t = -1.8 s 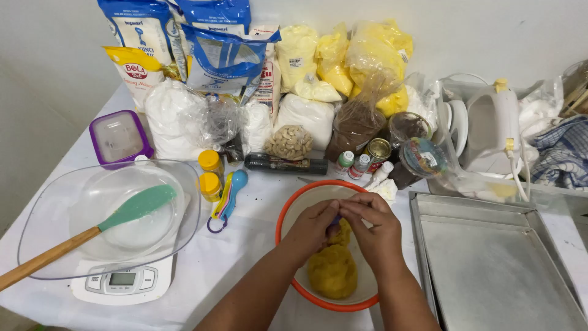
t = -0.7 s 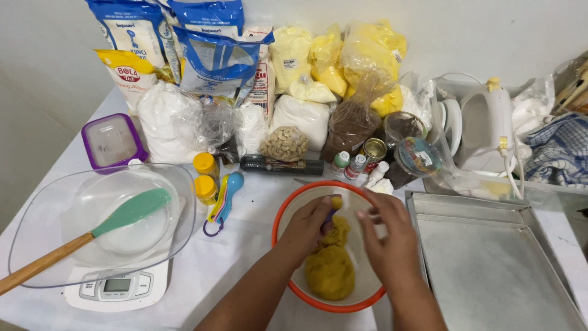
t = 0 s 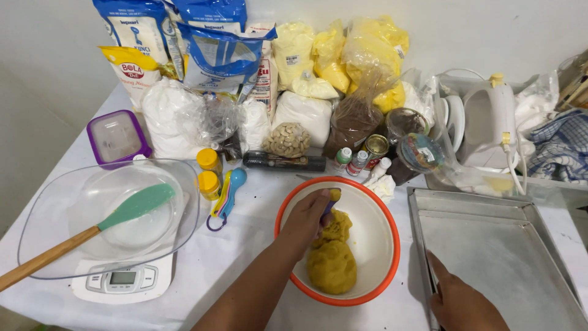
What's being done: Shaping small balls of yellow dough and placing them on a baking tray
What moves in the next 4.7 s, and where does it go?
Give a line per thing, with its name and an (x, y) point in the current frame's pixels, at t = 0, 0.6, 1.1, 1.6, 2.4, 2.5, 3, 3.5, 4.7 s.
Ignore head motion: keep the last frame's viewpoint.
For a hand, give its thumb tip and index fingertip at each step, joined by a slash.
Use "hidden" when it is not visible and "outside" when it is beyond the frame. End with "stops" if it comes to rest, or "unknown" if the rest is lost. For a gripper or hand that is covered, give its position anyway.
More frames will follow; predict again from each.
purple measuring spoon: (328, 208) (319, 203) (323, 202) (312, 196) (290, 191) (288, 193) (283, 198) (327, 217) (324, 234)
orange-rimmed bowl of dough: (337, 241) (337, 241) (337, 241) (337, 241) (332, 245) (330, 247) (326, 259) stops
metal baking tray: (496, 267) (496, 267) (496, 267) (497, 268) (472, 262) (469, 261) (445, 255) stops
small yellow dough ball: (334, 194) (324, 188) (328, 189) (320, 185) (297, 190) (294, 192) (315, 199) (336, 206) hidden
left hand: (326, 190)/(336, 204) (315, 186)/(328, 191) (321, 189)/(334, 194) (324, 198)/(321, 180) (285, 208)/(292, 184) (282, 210)/(289, 186) (285, 217)/(285, 194) (334, 228)/(340, 206) (329, 213)/(335, 226)
right hand: (441, 298)/(429, 250) (364, 227)/(361, 209) (446, 313)/(437, 272) (439, 324)/(434, 272) unknown

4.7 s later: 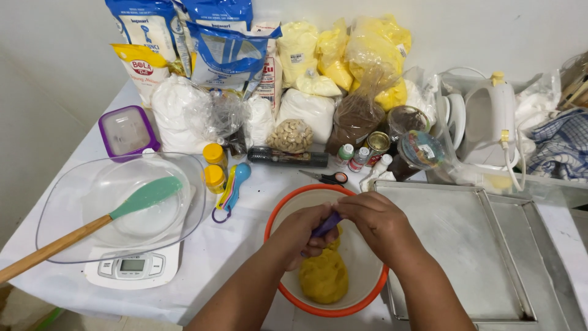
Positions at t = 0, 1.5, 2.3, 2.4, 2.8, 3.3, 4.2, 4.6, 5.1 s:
purple measuring spoon: (326, 225) (315, 208) (324, 208) (326, 210) (321, 228) stops
small yellow dough ball: hidden hidden (348, 203) (344, 204) (338, 208) (330, 212) (337, 218) stops
left hand: (331, 205)/(337, 217) (313, 195)/(321, 208) (317, 205)/(330, 200) (320, 206)/(332, 203) (326, 205)/(336, 218) (326, 204)/(337, 220) (327, 200)/(334, 229) (329, 207)/(342, 220) (329, 208)/(342, 220)
right hand: (346, 210)/(336, 206) (359, 215)/(353, 205) (351, 208)/(346, 194) (346, 213)/(342, 194) (335, 217)/(331, 209) (339, 217)/(333, 210) (337, 226)/(336, 218) (341, 221)/(334, 206) (351, 208)/(342, 200)

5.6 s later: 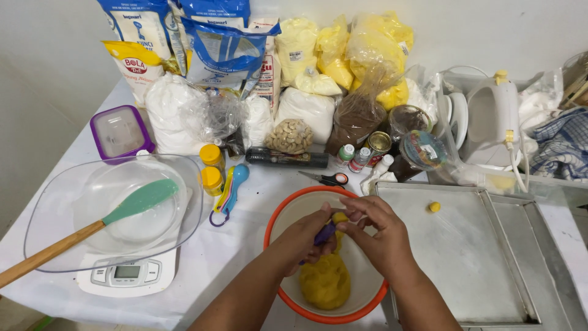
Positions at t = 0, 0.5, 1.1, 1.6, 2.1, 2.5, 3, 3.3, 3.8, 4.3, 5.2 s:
purple measuring spoon: (324, 234) (325, 235) (327, 238) (327, 239) (328, 240) (325, 238) (332, 232) (322, 214) (320, 212) (324, 218) (323, 238)
small yellow dough ball: (339, 218) (339, 220) (342, 221) (336, 217) (339, 219) (342, 221) (352, 213) (378, 211) (419, 207) stops
small yellow dough ball: hidden hidden hidden hidden hidden hidden hidden hidden hidden (353, 205) (340, 220)
left hand: (329, 202)/(340, 232) (331, 204)/(337, 232) (337, 210)/(346, 230) (338, 214)/(349, 225) (337, 215)/(352, 225) (334, 205)/(338, 235) (333, 207)/(352, 227) (317, 196)/(338, 206) (316, 196)/(336, 205) (320, 203)/(337, 211) (332, 211)/(342, 231)
right hand: (338, 226)/(338, 203) (339, 229)/(333, 211) (342, 230)/(340, 213) (358, 219)/(353, 212) (340, 220)/(339, 216) (337, 229)/(336, 215) (357, 212)/(349, 202) (416, 200)/(408, 185) (335, 233)/(335, 241) (356, 217)/(353, 196) (343, 229)/(341, 212)

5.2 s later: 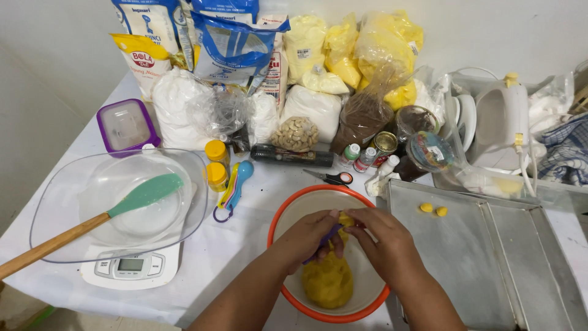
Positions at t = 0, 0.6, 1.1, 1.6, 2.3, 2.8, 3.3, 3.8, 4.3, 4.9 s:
left hand: (337, 209)/(347, 230) (333, 203)/(351, 216) (336, 205)/(349, 215) (332, 202)/(343, 220) (335, 205)/(351, 215) (334, 203)/(338, 232) (339, 213)/(358, 217) (333, 206)/(353, 207) (339, 207)/(347, 231) (338, 205)/(341, 234)
right hand: (348, 228)/(346, 210) (367, 217)/(362, 217) (347, 223)/(347, 206) (355, 220)/(354, 207) (354, 217)/(347, 209) (341, 225)/(339, 209) (358, 215)/(356, 205) (369, 213)/(358, 204) (346, 221)/(340, 213) (344, 225)/(340, 208)

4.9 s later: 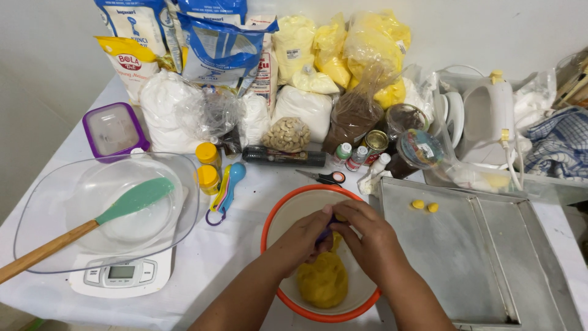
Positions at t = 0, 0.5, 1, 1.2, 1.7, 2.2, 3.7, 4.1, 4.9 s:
purple measuring spoon: (324, 234) (322, 216) (319, 212) (321, 213) (323, 219) (322, 236) (321, 232) (312, 218) (320, 232)
small yellow dough ball: hidden hidden hidden hidden (347, 210) hidden (333, 215) (320, 201) (331, 215)
left hand: (329, 205)/(333, 234) (320, 200)/(337, 208) (315, 198)/(334, 200) (318, 199)/(335, 206) (320, 202)/(332, 215) (328, 211)/(337, 227) (325, 203)/(339, 220) (311, 196)/(327, 201) (324, 208)/(338, 220)
right hand: (335, 225)/(331, 207) (414, 208)/(411, 201) (329, 244)/(327, 237) (339, 237)/(336, 244) (349, 219)/(345, 202) (339, 220)/(333, 210) (344, 217)/(338, 208) (334, 237)/(335, 242) (339, 215)/(332, 208)

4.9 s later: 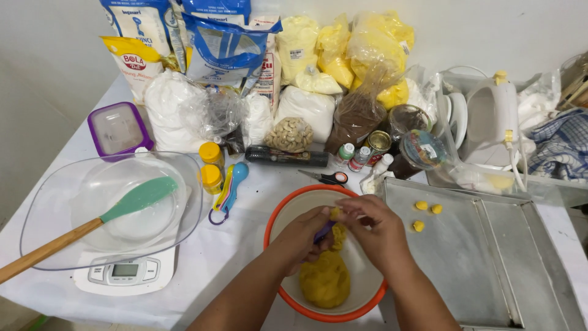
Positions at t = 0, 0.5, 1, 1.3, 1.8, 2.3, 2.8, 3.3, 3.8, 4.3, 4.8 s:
purple measuring spoon: (323, 231) (323, 231) (322, 232) (325, 231) (327, 232) (329, 236) (327, 229) (320, 224) (318, 223) (318, 220) (315, 215)
small yellow dough ball: (334, 214) (339, 214) (338, 214) hidden hidden hidden (362, 207) (346, 209) (360, 215) (432, 209) (439, 224)
left hand: (328, 207)/(342, 219) (337, 213)/(346, 222) (328, 199)/(332, 233) (330, 204)/(338, 226) (334, 211)/(347, 221) (337, 206)/(341, 234) (332, 212)/(349, 214) (324, 207)/(334, 213) (321, 204)/(343, 204) (319, 204)/(338, 203) (314, 201)/(332, 195)
right hand: (343, 214)/(336, 207) (350, 216)/(344, 209) (338, 222)/(337, 205) (342, 218)/(335, 210) (342, 217)/(338, 211) (345, 222)/(339, 213) (366, 204)/(356, 197) (347, 218)/(349, 202) (359, 216)/(356, 204) (438, 212)/(432, 203) (331, 243)/(328, 221)

